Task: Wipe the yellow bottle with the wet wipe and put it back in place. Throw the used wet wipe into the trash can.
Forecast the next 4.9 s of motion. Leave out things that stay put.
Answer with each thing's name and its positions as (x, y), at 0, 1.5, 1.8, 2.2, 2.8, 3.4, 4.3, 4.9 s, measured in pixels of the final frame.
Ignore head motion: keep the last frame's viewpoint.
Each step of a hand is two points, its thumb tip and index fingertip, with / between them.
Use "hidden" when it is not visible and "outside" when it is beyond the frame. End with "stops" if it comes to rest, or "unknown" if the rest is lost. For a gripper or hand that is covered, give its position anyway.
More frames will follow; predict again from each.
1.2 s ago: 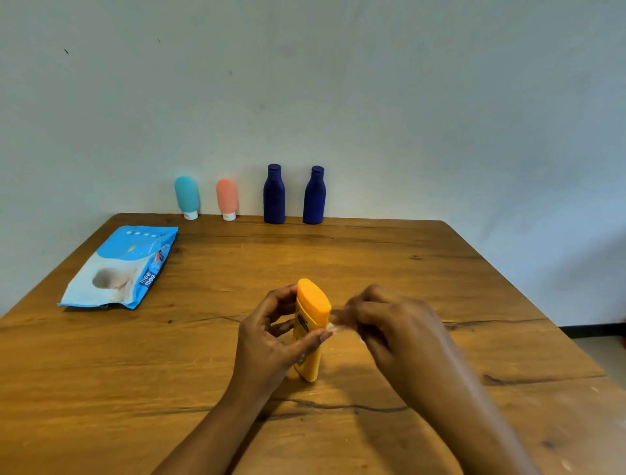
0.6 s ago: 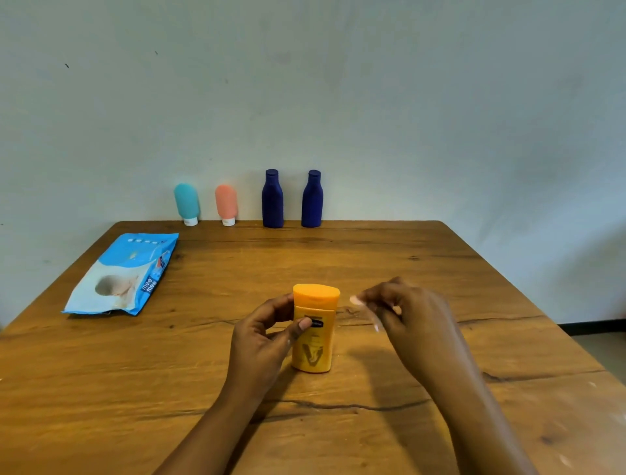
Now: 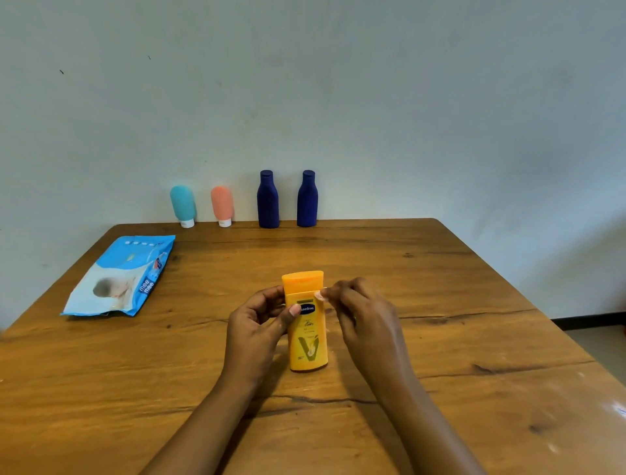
yellow lotion bottle: (306, 321) (354, 196) (349, 199) stops
pale pink wet wipe: (321, 297) (379, 245) (379, 245) (378, 246) (379, 246) (351, 278) (293, 285) (217, 289)
left hand: (296, 309)/(290, 288) (351, 187)/(346, 180) (346, 190)/(341, 183) (344, 190)/(339, 183) (345, 185)/(337, 172) (273, 261)/(284, 269) (260, 281)/(265, 277) (163, 293)/(171, 282)
right hand: (330, 299)/(321, 290) (383, 242)/(380, 233) (382, 243)/(379, 232) (381, 243)/(378, 233) (383, 243)/(379, 233) (354, 273)/(350, 264) (292, 290)/(288, 275) (221, 287)/(220, 277)

